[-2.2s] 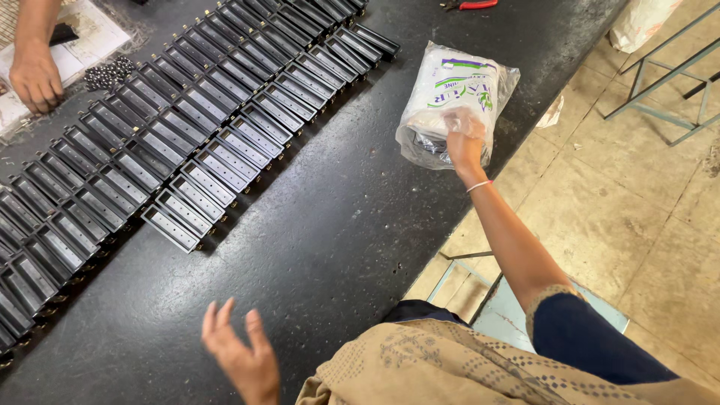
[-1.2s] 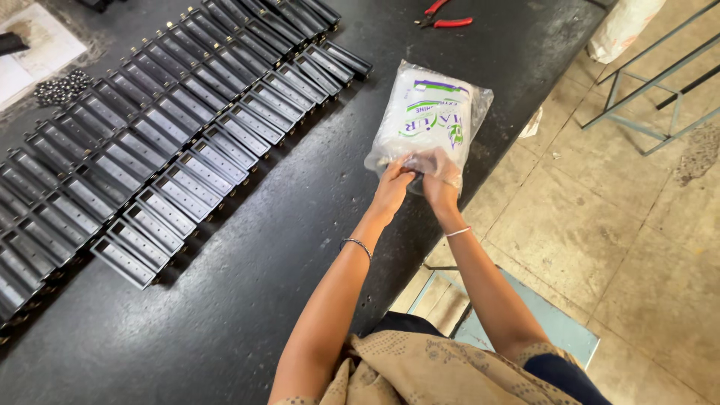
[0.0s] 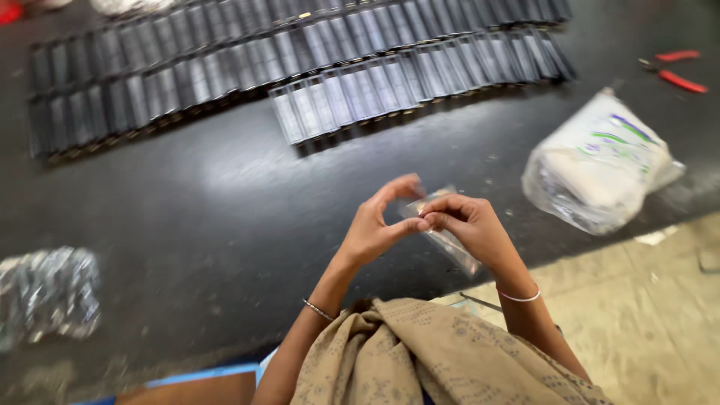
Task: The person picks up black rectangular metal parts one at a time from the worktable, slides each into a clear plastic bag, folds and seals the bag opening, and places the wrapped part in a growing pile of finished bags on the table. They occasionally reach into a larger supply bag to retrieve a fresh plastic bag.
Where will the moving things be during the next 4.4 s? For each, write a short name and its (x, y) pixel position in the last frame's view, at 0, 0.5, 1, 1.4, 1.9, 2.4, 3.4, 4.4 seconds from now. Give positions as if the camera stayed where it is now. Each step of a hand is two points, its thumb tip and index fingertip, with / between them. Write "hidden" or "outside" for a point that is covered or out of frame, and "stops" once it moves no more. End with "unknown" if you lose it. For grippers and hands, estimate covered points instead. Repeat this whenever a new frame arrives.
clear plastic bag: (448, 228) (252, 306) (167, 366) outside outside outside (15, 394) outside
black rectangular metal part: (287, 116) (287, 116) (287, 116) (287, 116) (287, 116) (287, 116) (287, 116) (278, 143)
left hand: (421, 224)/(411, 189) (226, 300)/(227, 300) (124, 364)/(131, 362) (90, 385)/(94, 390) (32, 399)/(74, 396) (42, 374)/(73, 386) outside (61, 355)/(85, 322)
right hand: (432, 216)/(427, 211) (273, 288)/(275, 284) (184, 327)/(196, 327) (123, 368)/(127, 361) (125, 357)/(132, 359) (130, 356)/(138, 363) (59, 393)/(62, 386) (194, 231)/(204, 225)

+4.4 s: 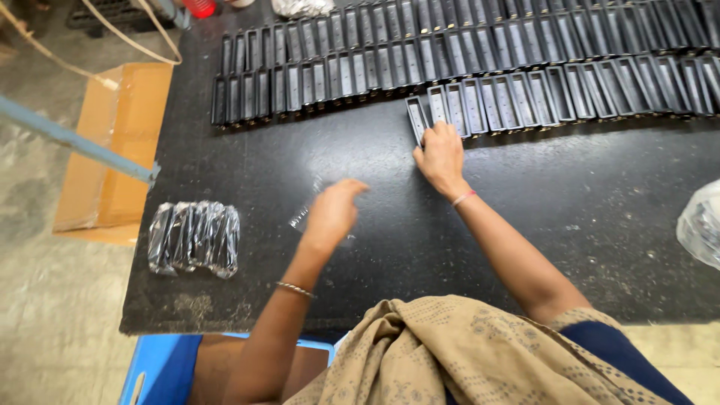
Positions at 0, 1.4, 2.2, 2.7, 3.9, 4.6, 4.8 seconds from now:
clear plastic bag: (312, 210) (387, 208) (416, 222) (408, 224) (423, 233) (409, 229) (404, 229)
black rectangular metal part: (417, 120) (436, 246) (427, 227) (416, 225) (423, 239) stops
left hand: (348, 199)/(364, 182) (417, 221)/(442, 202) (458, 240)/(469, 214) (451, 237)/(462, 206) (418, 241)/(396, 228) (402, 202)/(397, 201) (394, 202)/(391, 203)
right hand: (415, 149)/(424, 146) (480, 250)/(474, 254) (462, 239)/(451, 230) (452, 244)/(445, 230) (434, 185)/(435, 176) (421, 212)/(427, 205) (408, 213)/(416, 205)

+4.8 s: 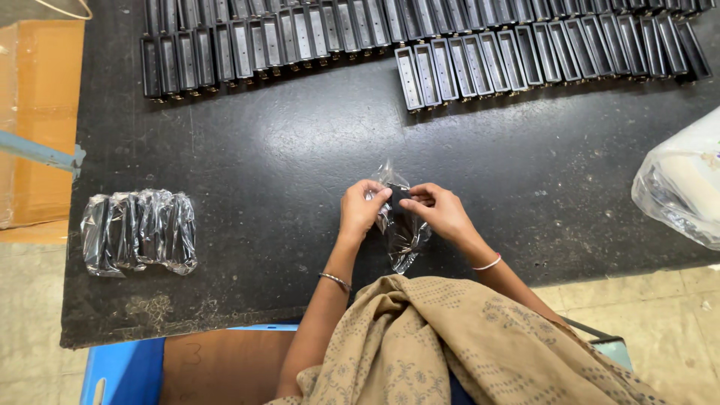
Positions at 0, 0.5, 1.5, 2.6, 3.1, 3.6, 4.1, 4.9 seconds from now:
clear plastic bag: (401, 219) (403, 223) (418, 237) (419, 254) (426, 254) (429, 261) (435, 269) (432, 274)
black rectangular metal part: (402, 217) (404, 223) (421, 244) (420, 260) (422, 265) (430, 268) (434, 275) (433, 279)
left hand: (388, 190)/(383, 191) (386, 199)/(376, 200) (402, 218)/(404, 210) (415, 243)/(412, 226) (421, 248)/(420, 234) (426, 241)/(429, 238) (428, 244)/(416, 243) (432, 254)/(425, 248)
right hand: (406, 203)/(412, 192) (415, 204)/(413, 189) (426, 223)/(410, 212) (426, 247)/(395, 229) (452, 234)/(441, 224) (445, 246)/(437, 231) (435, 246)/(425, 234) (433, 246)/(430, 235)

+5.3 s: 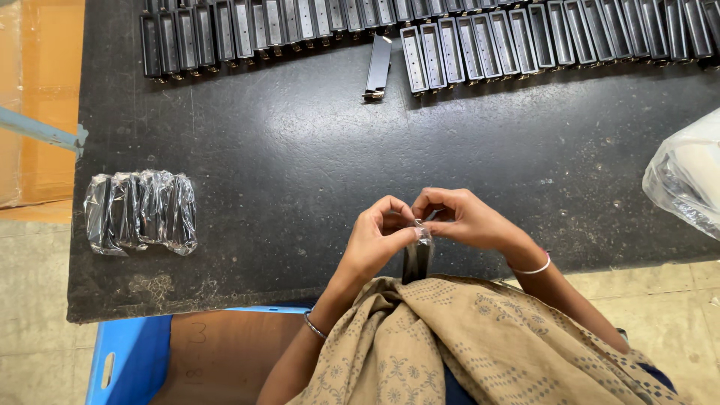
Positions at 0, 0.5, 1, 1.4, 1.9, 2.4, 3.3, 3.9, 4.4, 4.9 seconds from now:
clear plastic bag: (417, 251) (418, 251) (416, 252) (416, 252) (418, 252) (416, 248) (386, 202) (211, 187) (207, 178) (207, 188)
black rectangular metal part: (417, 256) (417, 255) (415, 256) (416, 256) (418, 255) (416, 251) (387, 205) (211, 187) (207, 178) hidden
left hand: (418, 230)/(410, 219) (416, 228)/(408, 220) (412, 226)/(410, 217) (415, 226)/(412, 220) (418, 226)/(416, 220) (408, 223)/(412, 216) (373, 211)/(358, 184) (216, 195)/(182, 179) (212, 184)/(182, 168) (309, 172)/(279, 154)
right hand: (421, 232)/(418, 221) (427, 230)/(413, 219) (423, 225)/(416, 218) (423, 241)/(418, 217) (429, 227)/(423, 218) (424, 222)/(419, 212) (434, 197)/(420, 184) (440, 208)/(427, 198) (429, 222)/(418, 214) (524, 201)/(524, 193)

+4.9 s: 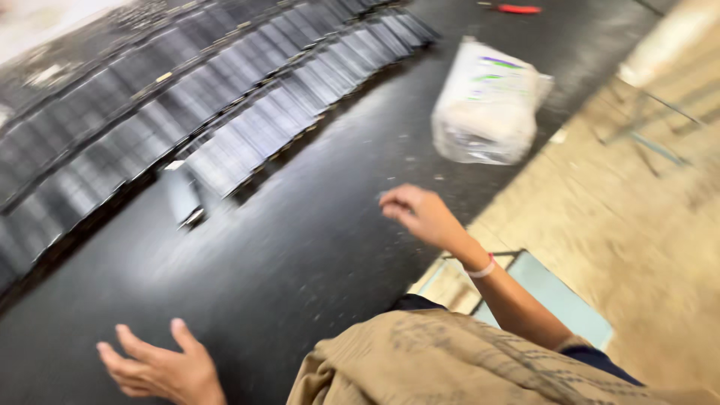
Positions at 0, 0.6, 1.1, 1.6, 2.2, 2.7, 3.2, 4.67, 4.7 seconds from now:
clear plastic bag: (88, 403) outside stops
clear plastic bag: hidden hidden (436, 192) (370, 258) (335, 307) (295, 319) (252, 352) (97, 352) (101, 349)
black rectangular metal part: (183, 195) (183, 195) (183, 195) (183, 195) (183, 195) (183, 195) (183, 195) (236, 223) (240, 229)
left hand: (182, 321)/(128, 332) (292, 258)/(254, 250) (422, 216)/(391, 179) (351, 258)/(350, 256) (293, 291)/(296, 279) (198, 326)/(219, 338) (154, 320)/(176, 341) (144, 299)/(152, 275) (148, 297)/(157, 273)
right hand: (394, 211)/(390, 203) (484, 123)/(481, 112) (441, 189)/(432, 187) (369, 237)/(366, 232) (310, 263)/(310, 268) (291, 266)/(294, 275) (246, 293)/(246, 296) (230, 234)/(237, 227) (237, 229)/(244, 226)

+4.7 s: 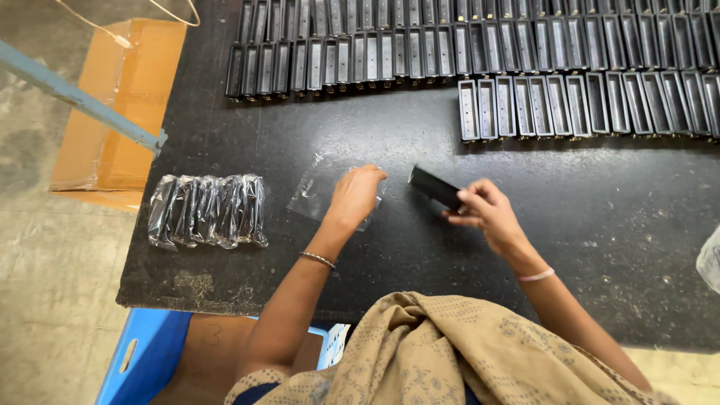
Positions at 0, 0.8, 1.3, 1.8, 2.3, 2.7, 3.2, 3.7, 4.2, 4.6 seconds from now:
clear plastic bag: (326, 194) (411, 206) (422, 213) (425, 219) (416, 215) (413, 216) (421, 218) (427, 210) (426, 214) (435, 224)
black rectangular metal part: (438, 189) (424, 217) (431, 213) (431, 218) (416, 214) (416, 215) (418, 217) (428, 211) (424, 211) (419, 215)
left hand: (369, 187)/(384, 176) (452, 242)/(466, 226) (451, 253)/(448, 228) (441, 260)/(434, 253) (443, 259)/(433, 248) (440, 264)/(432, 247) (442, 264)/(423, 244) (433, 261)/(423, 242) (440, 261)/(434, 241) (414, 215)/(429, 213)
right hand: (462, 195)/(465, 197) (460, 248)/(462, 224) (453, 242)/(455, 219) (459, 242)/(463, 243) (451, 254)/(449, 240) (450, 255)/(446, 237) (445, 247)/(447, 230) (441, 244)/(447, 238) (449, 252)/(446, 240) (462, 270)/(457, 262)

